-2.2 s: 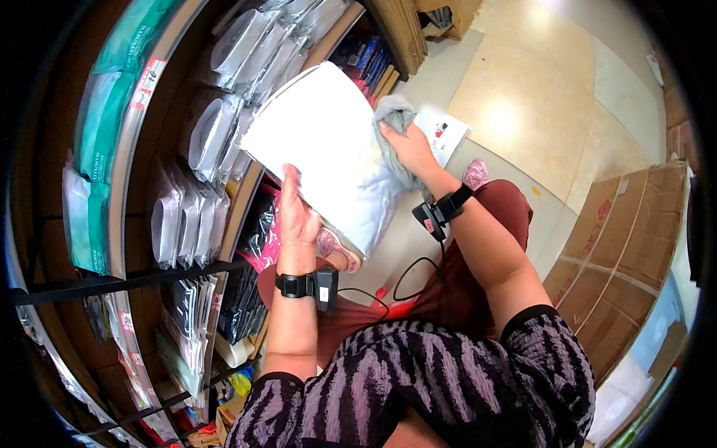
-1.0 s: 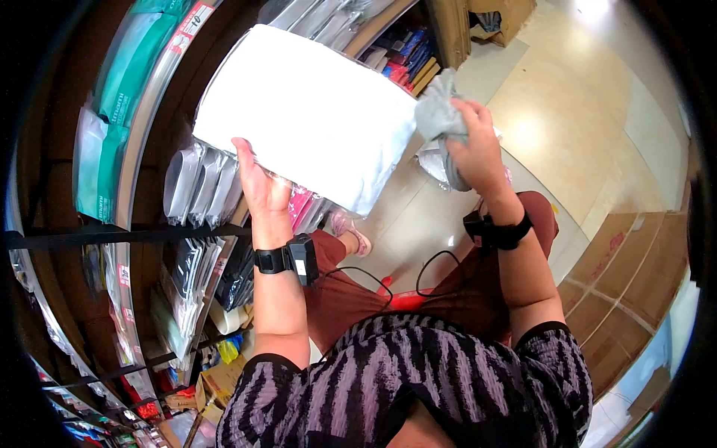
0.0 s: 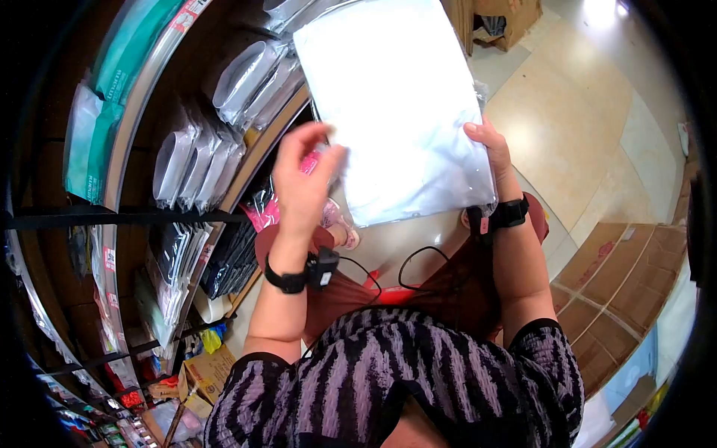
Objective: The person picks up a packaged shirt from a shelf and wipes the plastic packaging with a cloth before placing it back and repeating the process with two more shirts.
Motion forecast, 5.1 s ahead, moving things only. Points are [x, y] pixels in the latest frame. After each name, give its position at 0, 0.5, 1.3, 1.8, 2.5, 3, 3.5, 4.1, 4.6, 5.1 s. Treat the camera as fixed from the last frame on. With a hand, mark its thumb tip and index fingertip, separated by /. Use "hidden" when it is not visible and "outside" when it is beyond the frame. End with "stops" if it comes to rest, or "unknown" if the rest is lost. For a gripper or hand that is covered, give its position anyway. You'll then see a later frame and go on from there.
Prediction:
left hand: [336, 150]/[325, 131] [379, 188]/[369, 178] [373, 200]/[370, 193] [375, 190]/[375, 191] [372, 196]/[372, 194] [351, 183]/[353, 184] [339, 172]/[342, 176] [330, 180]/[335, 182] [338, 190]/[343, 166] [337, 177]/[338, 175]

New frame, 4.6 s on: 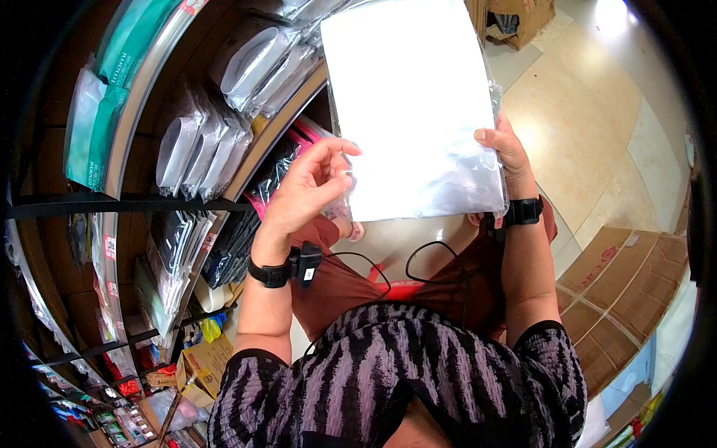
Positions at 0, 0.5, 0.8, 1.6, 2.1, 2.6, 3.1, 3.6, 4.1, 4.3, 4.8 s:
packaged white shirt: [412, 109] [413, 109] [414, 109] [410, 114] [415, 109] [420, 107] [404, 118] [396, 126] [387, 135] [387, 134] [385, 150]
grey cloth: [496, 99] [494, 99] [495, 98] [490, 101] [493, 101] [499, 99] [478, 108] [465, 110] [455, 116] [457, 116] [447, 126]
thin clear tape strip: hidden [355, 166] [355, 168] [346, 176] [346, 173] [345, 169] [345, 166] [343, 165] [342, 164] [335, 155] [284, 127]
left hand: [353, 182]/[359, 156] [352, 168]/[352, 166] [344, 166]/[346, 167] [354, 188]/[345, 177] [361, 188]/[337, 146] [340, 177]/[342, 152] [348, 163]/[349, 158] [359, 189]/[360, 175] [337, 148]/[340, 145] [326, 139]/[328, 134] [259, 117]/[259, 108]
right hand: [477, 133]/[462, 104] [478, 134]/[459, 105] [479, 134]/[460, 105] [475, 139]/[458, 107] [477, 134]/[461, 107] [483, 129]/[464, 102] [465, 141]/[449, 109] [455, 146]/[437, 116] [447, 155]/[431, 123] [449, 158]/[432, 129] [445, 168]/[424, 139]

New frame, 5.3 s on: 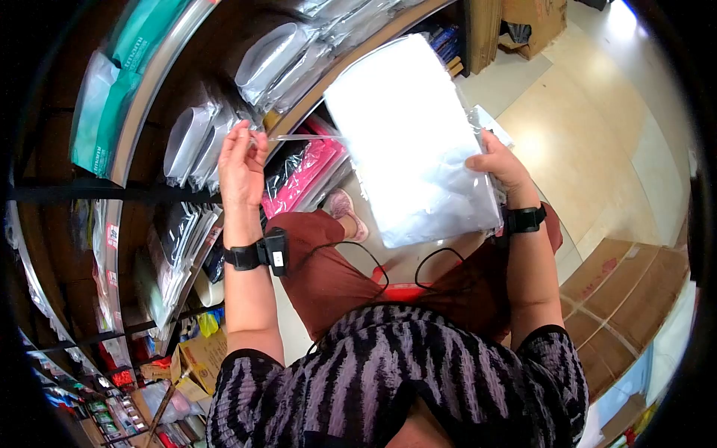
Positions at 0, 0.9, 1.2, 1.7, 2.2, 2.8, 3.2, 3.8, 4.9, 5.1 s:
packaged white shirt: [411, 142] [423, 132] [433, 116] [444, 106] [447, 103] [438, 107] [417, 121] [390, 139] [411, 137] [416, 138]
grey cloth: [475, 123] [489, 115] [503, 109] [514, 107] [517, 105] [509, 109] [486, 141] [457, 162] [463, 187] [465, 189]
thin clear tape strip: [297, 138] [344, 150] hidden hidden hidden hidden hidden hidden hidden hidden
left hand: [243, 131]/[246, 122] [327, 148]/[335, 141] [305, 169]/[315, 164] [347, 169]/[359, 175] [339, 172]/[346, 179] [376, 158]/[386, 151] [349, 144]/[366, 138] [347, 148]/[360, 142] [352, 153]/[357, 149] [350, 160]/[354, 156]
right hand: [471, 161]/[453, 132] [480, 150]/[463, 120] [489, 136]/[476, 114] [498, 130]/[484, 106] [500, 127]/[486, 103] [494, 132]/[480, 109] [490, 115]/[469, 115] [441, 165]/[443, 138] [442, 156]/[439, 150] [443, 154]/[441, 150]

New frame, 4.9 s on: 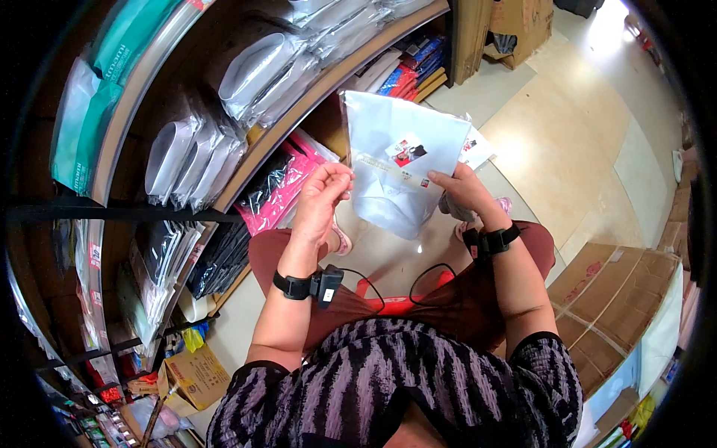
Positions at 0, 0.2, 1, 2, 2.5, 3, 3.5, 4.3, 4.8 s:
packaged white shirt: [401, 157] [404, 156] [451, 114] [450, 136] [430, 132] stops
grey cloth: [451, 205] [454, 207] [483, 183] [459, 128] [454, 137] [386, 181] [376, 165] [374, 156] [377, 143]
left hand: [342, 175]/[347, 171] [340, 181]/[343, 178] [390, 168]/[393, 172] [420, 179]/[422, 180] [398, 143]/[402, 134] [364, 144]/[373, 135] [365, 141]/[364, 130] [359, 142]/[358, 131] [365, 146]/[368, 132]
right hand: [431, 175]/[427, 168] [432, 173]/[429, 168] [493, 129]/[479, 124] [459, 121]/[460, 112] [455, 119]/[455, 113] [381, 149]/[380, 143] [373, 142]/[371, 136] [371, 143]/[375, 128] [376, 136]/[381, 121]

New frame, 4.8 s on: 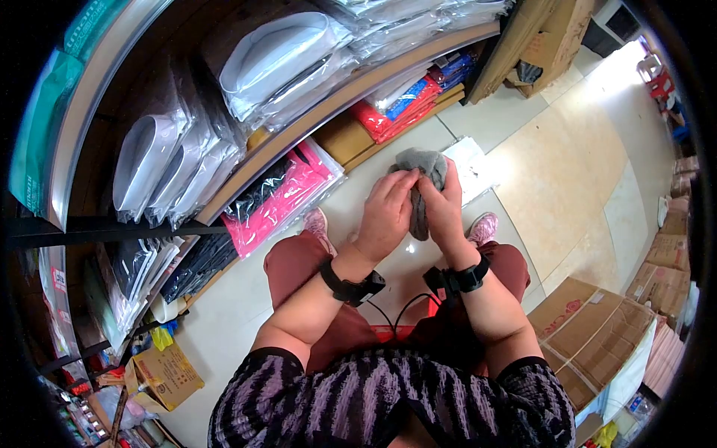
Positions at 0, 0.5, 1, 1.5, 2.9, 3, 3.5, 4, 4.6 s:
grey cloth: [421, 186] [409, 204] [429, 185] [427, 186] [436, 184] [435, 184] [436, 183] [442, 183] [475, 193]
left hand: [408, 189]/[416, 173] [395, 179]/[394, 173] [366, 174]/[373, 166] [360, 174]/[362, 170] [369, 177]/[371, 176] [366, 178]/[371, 179] [370, 175]/[373, 176] [374, 191]/[379, 183] [384, 230]/[385, 224]
right hand: [420, 176]/[426, 157] [419, 197]/[410, 162] [445, 183]/[436, 150] [443, 182]/[436, 150] [454, 178]/[443, 148] [453, 178]/[444, 147] [453, 179]/[444, 148] [460, 178]/[450, 148] [493, 187]/[484, 156]

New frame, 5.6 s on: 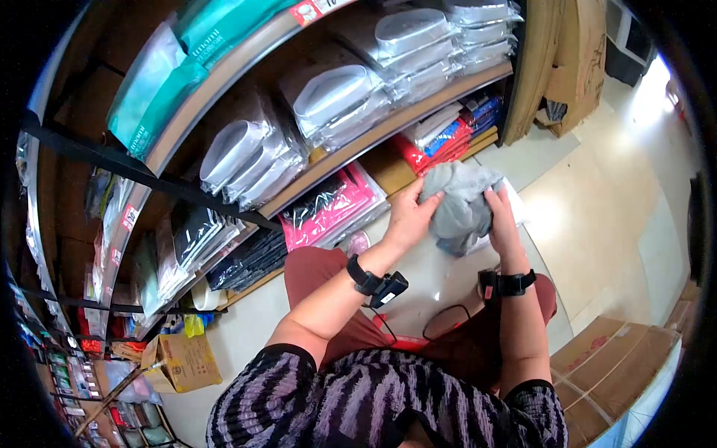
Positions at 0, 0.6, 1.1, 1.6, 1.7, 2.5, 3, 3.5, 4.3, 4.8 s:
grey cloth: [459, 202] [473, 195] [459, 201] [451, 204] [451, 203] [487, 217] [509, 226] [519, 185] [504, 195] [467, 193]
packaged white shirt: [326, 87] [325, 80] [319, 96] [304, 84] [322, 94] [475, 174] [467, 184] [461, 183] [458, 175] [459, 167]
packaged white shirt: hidden hidden hidden [342, 117] [340, 116] [328, 110] [331, 97] stops
left hand: [441, 194]/[443, 180] [335, 114]/[326, 94] [323, 151]/[317, 138] [303, 128]/[293, 116] [315, 153]/[305, 139] [351, 162]/[338, 146] [336, 107]/[333, 96] [432, 180]/[442, 179] [448, 181]/[457, 180] [447, 180]/[459, 180]
right hand: [488, 190]/[482, 175] [505, 181]/[480, 170] [490, 179]/[463, 170] [482, 179]/[455, 175] [483, 177]/[455, 173] [523, 190]/[506, 177] [514, 194]/[503, 173] [513, 184]/[510, 176] [502, 199]/[512, 189] [473, 222]/[467, 206]

